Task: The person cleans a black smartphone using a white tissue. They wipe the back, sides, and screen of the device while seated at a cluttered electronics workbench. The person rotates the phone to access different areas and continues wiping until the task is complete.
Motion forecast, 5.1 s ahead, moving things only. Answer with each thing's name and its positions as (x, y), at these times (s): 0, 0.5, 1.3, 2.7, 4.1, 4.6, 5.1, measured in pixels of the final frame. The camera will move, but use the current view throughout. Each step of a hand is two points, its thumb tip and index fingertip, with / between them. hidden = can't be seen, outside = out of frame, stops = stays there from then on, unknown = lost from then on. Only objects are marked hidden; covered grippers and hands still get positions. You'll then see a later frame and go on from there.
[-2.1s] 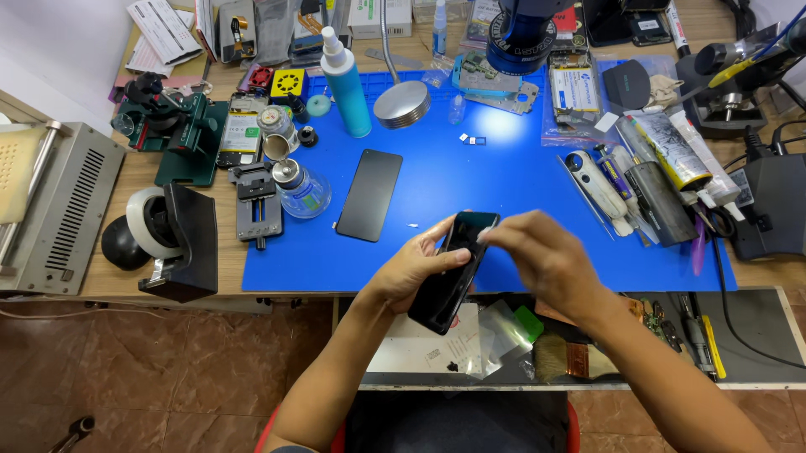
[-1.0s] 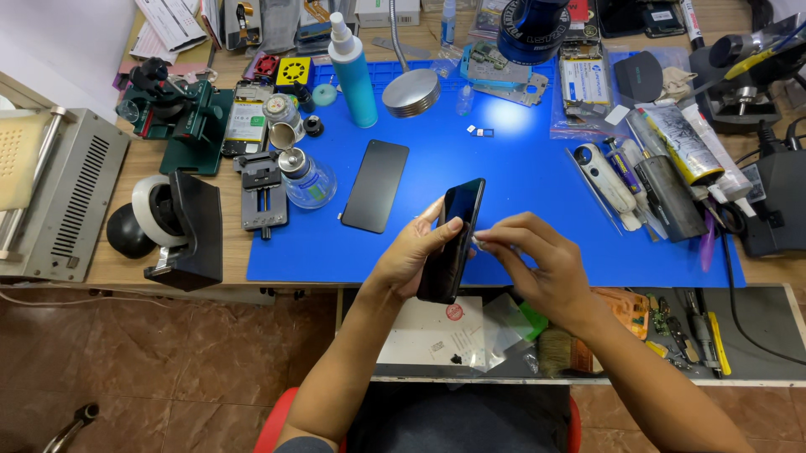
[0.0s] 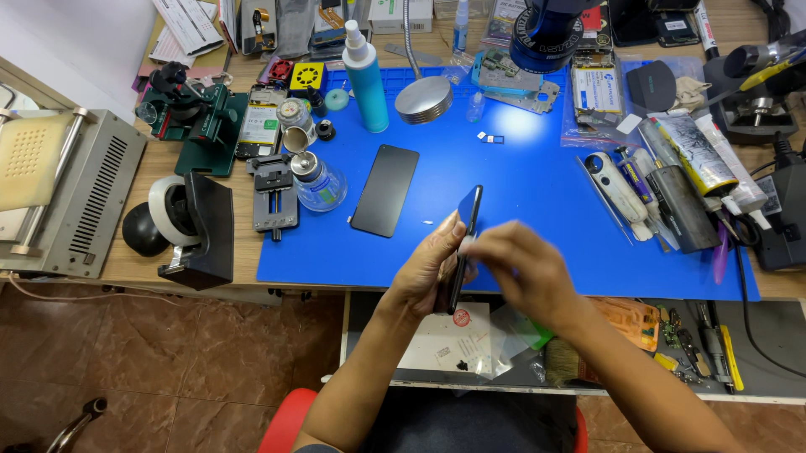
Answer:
black smartphone: (461, 249) (460, 258) (443, 245) (448, 247) (454, 235) (460, 222) (444, 221)
small white tissue: (466, 245) (464, 240) (485, 281) (493, 304) hidden hidden hidden
left hand: (465, 227)/(471, 210) (467, 228)/(463, 210) (447, 219)/(452, 197) (452, 220)/(459, 219) (439, 213)/(447, 189) (443, 199)/(463, 202) (427, 196)/(444, 189)
right hand: (478, 250)/(466, 246) (483, 243)/(466, 244) (502, 291)/(484, 286) (506, 310)/(489, 302) (543, 286)/(536, 313) (509, 248)/(500, 229) (473, 264)/(468, 237)

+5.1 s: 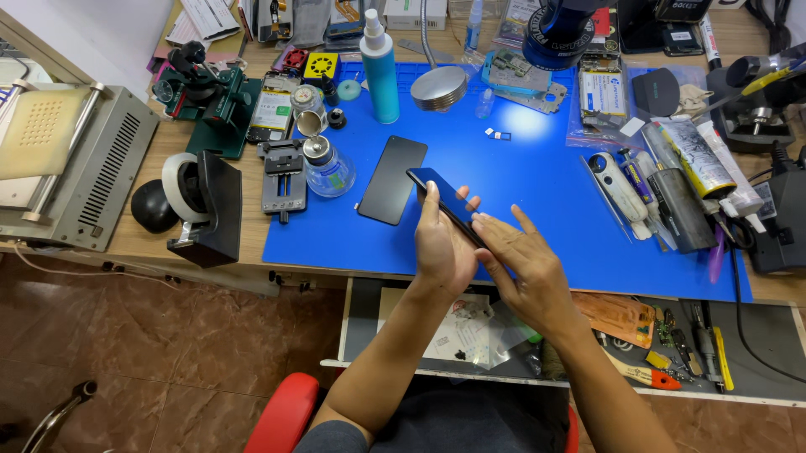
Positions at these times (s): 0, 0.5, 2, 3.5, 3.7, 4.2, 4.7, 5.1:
black smartphone: (448, 209) (450, 204) (458, 265) (323, 362) (331, 358) (324, 335) (333, 320) (381, 286)
left hand: (432, 184)/(448, 181) (436, 193)/(455, 172) (437, 239)/(450, 246) (321, 326)/(329, 313) (330, 322)/(338, 310) (294, 291)/(309, 281) (316, 267)/(320, 271) (394, 253)/(389, 258)
right hand: (475, 250)/(472, 223) (513, 255)/(501, 235) (454, 270)/(456, 252) (215, 220)/(228, 198) (208, 199)/(228, 210) (233, 213)/(244, 219) (304, 205)/(312, 195) (433, 263)/(413, 207)

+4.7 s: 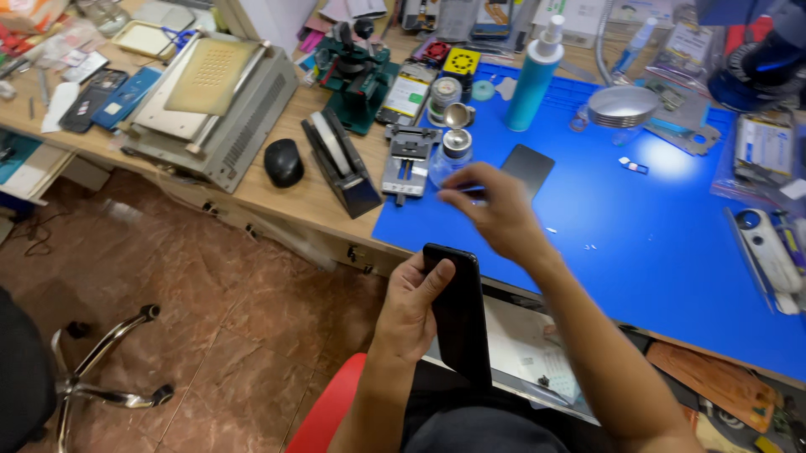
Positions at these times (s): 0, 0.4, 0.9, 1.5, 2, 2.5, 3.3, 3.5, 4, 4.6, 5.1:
black smartphone: (458, 312) (516, 290) (532, 287) (533, 338) (493, 345) (449, 335) (498, 293) (550, 282) (612, 294) (633, 304) (628, 297)
left hand: (453, 256)/(453, 260) (538, 261)/(528, 264) (555, 267)/(549, 266) (559, 302)/(560, 275) (507, 318)/(505, 291) (453, 303)/(455, 286) (515, 302)/(470, 202) (559, 302)/(551, 190) (607, 313)/(627, 204) (617, 315)/(673, 225) (634, 283)/(724, 249)
right hand: (440, 192)/(447, 184) (577, 281)/(571, 220) (577, 273)/(575, 276) (552, 308)/(549, 259) (393, 197)/(394, 191) (340, 166)/(348, 181) (516, 243)/(511, 239) (572, 277)/(567, 273) (615, 278)/(614, 271) (625, 270)/(626, 280) (643, 272)/(640, 267)

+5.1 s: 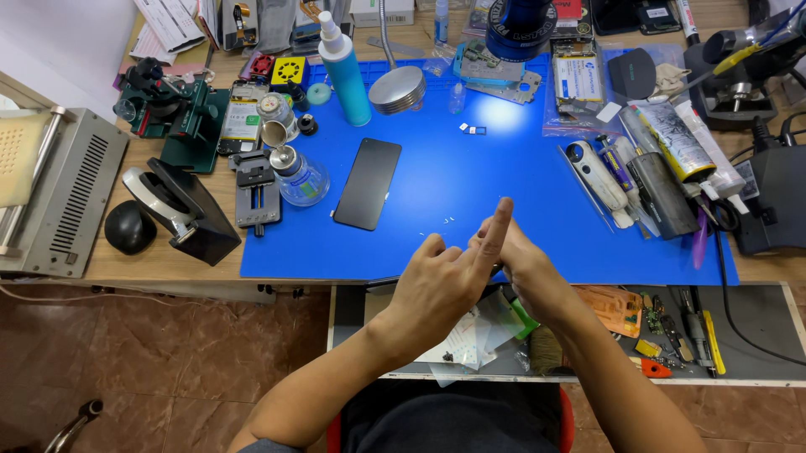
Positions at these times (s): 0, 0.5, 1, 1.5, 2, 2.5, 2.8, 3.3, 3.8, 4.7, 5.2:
black smartphone: (469, 271) (464, 265) (466, 278) (464, 275) (464, 284) (459, 268) (463, 264) (475, 266) (479, 270) (473, 265) (430, 290)
left hand: (468, 256)/(509, 210) (485, 244)/(459, 223) (447, 223)/(464, 218) (435, 219)/(443, 223) (435, 219)/(434, 239) (425, 226)/(443, 209) (440, 224)/(449, 220) (436, 226)/(464, 217) (410, 207)/(406, 180) (450, 249)/(465, 241) (444, 255)/(453, 243)
right hand: (486, 239)/(486, 233) (481, 254)/(483, 242) (479, 249)/(480, 225) (477, 234)/(471, 212) (475, 234)/(465, 209) (477, 243)/(477, 209) (475, 248)/(478, 216) (488, 239)/(486, 214) (494, 253)/(497, 223) (474, 279)/(490, 254) (464, 288)/(449, 250)

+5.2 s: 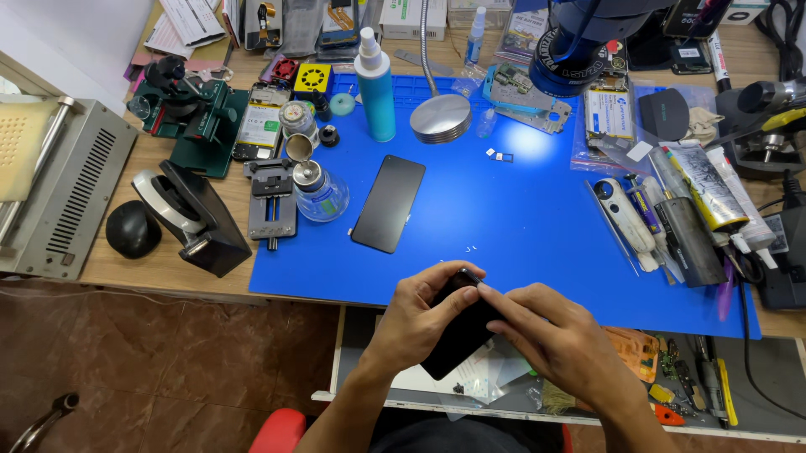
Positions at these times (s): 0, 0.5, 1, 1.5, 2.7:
black smartphone: (458, 327) (450, 333) (449, 272) (470, 266) (488, 236)
left hand: (475, 291)/(484, 279) (468, 298)/(478, 285) (392, 241)/(396, 219) (422, 251)/(407, 229) (437, 242)/(438, 225)
right hand: (494, 327)/(482, 287) (492, 331)/(476, 298) (487, 311)/(480, 268) (537, 259)/(524, 249) (523, 237)/(549, 201)

